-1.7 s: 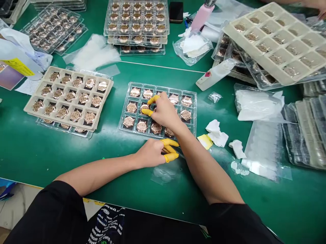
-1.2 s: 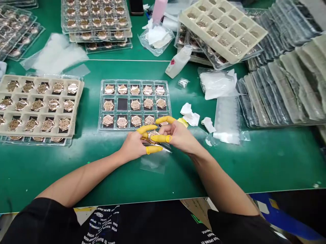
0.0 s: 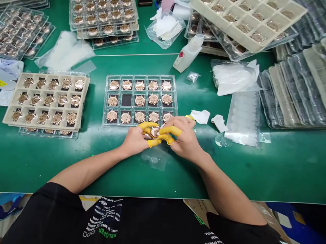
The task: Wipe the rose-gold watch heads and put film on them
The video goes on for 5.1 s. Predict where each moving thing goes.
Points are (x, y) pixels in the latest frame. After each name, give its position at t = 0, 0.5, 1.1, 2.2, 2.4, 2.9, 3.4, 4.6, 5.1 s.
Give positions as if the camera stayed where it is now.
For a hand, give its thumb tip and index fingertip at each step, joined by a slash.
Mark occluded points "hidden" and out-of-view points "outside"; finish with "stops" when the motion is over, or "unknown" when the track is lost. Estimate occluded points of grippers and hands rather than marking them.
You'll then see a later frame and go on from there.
crumpled white wipe: (162, 129) (169, 134) (162, 135) (179, 116) (179, 116) (179, 116) (179, 116) (181, 115) (209, 103)
right hand: (163, 132)/(160, 134) (159, 133)/(157, 134) (159, 132)/(158, 133) (178, 134)/(173, 134) (179, 134)/(173, 133) (178, 140)/(177, 140) (159, 132)/(160, 130) (176, 120)/(179, 114) (196, 120)/(198, 113)

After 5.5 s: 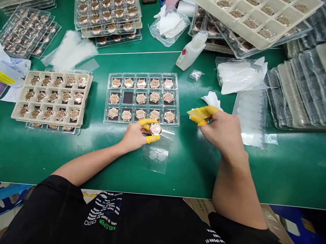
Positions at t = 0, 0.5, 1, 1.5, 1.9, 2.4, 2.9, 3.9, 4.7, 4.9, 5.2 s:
rose-gold watch head: (115, 98) (115, 98) (115, 98) (115, 98) (115, 98) (115, 98) (115, 98) (115, 98) (115, 98) (114, 99) (124, 90)
yellow and white pad: (195, 114) (161, 129) (166, 133) (191, 124) (203, 122) (182, 127) (167, 132) (198, 109) stops
left hand: (159, 139)/(157, 123) (159, 140)/(158, 124) (158, 139)/(157, 123) (158, 139)/(158, 123) (158, 139)/(157, 123) (158, 139)/(157, 123) (158, 139)/(157, 123) (159, 140)/(160, 124) (160, 140)/(160, 133) (157, 139)/(157, 136) (157, 137)/(158, 132)
right hand: (195, 121)/(194, 119) (170, 127)/(162, 124) (177, 131)/(168, 133) (195, 126)/(186, 116) (195, 123)/(199, 124) (178, 129)/(182, 125) (165, 132)/(166, 134) (163, 130)/(165, 122) (121, 98)/(123, 96) (118, 100)/(117, 98) (121, 97)/(120, 93)

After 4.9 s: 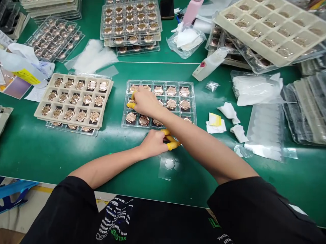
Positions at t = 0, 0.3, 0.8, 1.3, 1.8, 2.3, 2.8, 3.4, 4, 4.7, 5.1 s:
rose-gold watch head: (131, 103) (146, 96) (178, 141) (176, 137) (176, 136) (174, 137) (173, 136) (181, 144) (181, 147) (176, 138) (176, 139)
metal tweezers: (177, 141) (178, 141) (181, 141) (184, 141) (184, 141) hidden hidden hidden hidden hidden hidden
crumpled white wipe: (239, 133) (239, 133) (239, 133) (241, 130) (206, 136) (183, 138) (184, 137) hidden hidden (205, 132) (205, 132)
left hand: (175, 145)/(174, 142) (176, 144)/(176, 139) (181, 151)/(178, 134) (180, 147)/(176, 132) (181, 147)/(176, 130) (177, 148)/(176, 133) (177, 147)/(176, 132) (180, 150)/(182, 138) (181, 155)/(183, 141) (179, 149)/(178, 132) (179, 149)/(179, 133)
right hand: (135, 105)/(134, 103) (142, 102)/(141, 98) (174, 140)/(175, 127) (237, 126)/(239, 120) (202, 132)/(200, 130) (179, 136)/(176, 135) (183, 134)/(180, 135) (191, 141)/(185, 135) (194, 132)/(194, 134) (182, 139)/(181, 140) (181, 140)/(181, 140)

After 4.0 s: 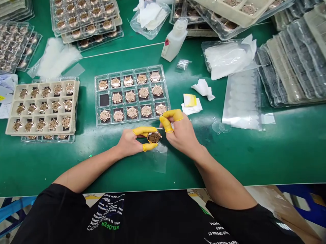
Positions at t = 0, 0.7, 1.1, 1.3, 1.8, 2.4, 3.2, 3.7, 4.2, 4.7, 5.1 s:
rose-gold watch head: (154, 137) (150, 128) stops
yellow and white pad: (190, 100) (190, 100) (190, 100) (190, 100) (190, 100) (190, 100) (211, 97) (152, 130) (155, 135) (152, 128) (154, 127)
left hand: (156, 144)/(156, 130) (154, 139)/(152, 122) stops
right hand: (164, 120)/(164, 121) (154, 129)/(154, 129) (153, 130)/(155, 129) (155, 129)/(155, 129) (154, 129)/(155, 130) (160, 123)/(162, 122) (200, 100)/(209, 99) (161, 127)/(152, 128) (165, 131)/(156, 135) (162, 129)/(153, 130) (155, 130)/(153, 128)

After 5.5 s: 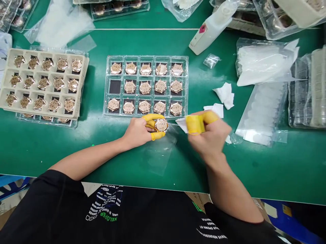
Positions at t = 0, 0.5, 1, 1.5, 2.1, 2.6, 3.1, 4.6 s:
rose-gold watch head: (161, 125) (165, 115) (114, 89) stops
rose-gold watch head: (116, 68) (116, 68) (117, 71) (135, 82) (161, 126) stops
metal tweezers: (171, 123) (167, 129) (167, 131) (166, 129) (171, 130) hidden hidden (170, 125)
yellow and white pad: (194, 124) hidden hidden hidden (206, 113) stops
crumpled white wipe: (181, 124) (181, 124) (181, 124) (181, 124) (183, 123) (173, 119) (167, 131) (188, 128)
left hand: (164, 136)/(164, 119) (165, 136)/(164, 113) (166, 139)/(167, 128) (166, 138)/(166, 124) (164, 137)/(164, 120) stops
right hand: (188, 123)/(187, 121) (159, 111)/(163, 104) (115, 71)/(121, 68) (129, 85)/(136, 75) (183, 121)/(184, 119) (181, 122)/(178, 120) (165, 128)/(161, 127) (181, 127)/(182, 129)

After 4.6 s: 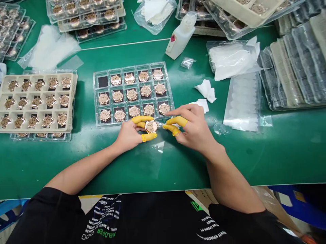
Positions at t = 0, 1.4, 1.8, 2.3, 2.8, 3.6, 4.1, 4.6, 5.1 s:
rose-gold watch head: (151, 126) (151, 128) (152, 128) (152, 128) (152, 128) (152, 128) (152, 131) (154, 130) (154, 107)
metal tweezers: (160, 126) hidden (162, 132) (163, 132) (162, 133) (163, 132) (163, 134) (163, 135) (159, 133)
yellow and white pad: (189, 110) (189, 110) (189, 110) (189, 110) (182, 120) (170, 120) (158, 138) (181, 116) hidden
crumpled white wipe: (175, 126) hidden (178, 136) stops
right hand: (169, 126)/(171, 128) (152, 129)/(155, 129) (178, 113)/(180, 109) (192, 114)/(195, 106) (178, 118)/(183, 116) (167, 126)/(164, 124) (162, 136)/(158, 139) (185, 112)/(188, 101) (153, 107)/(156, 99)

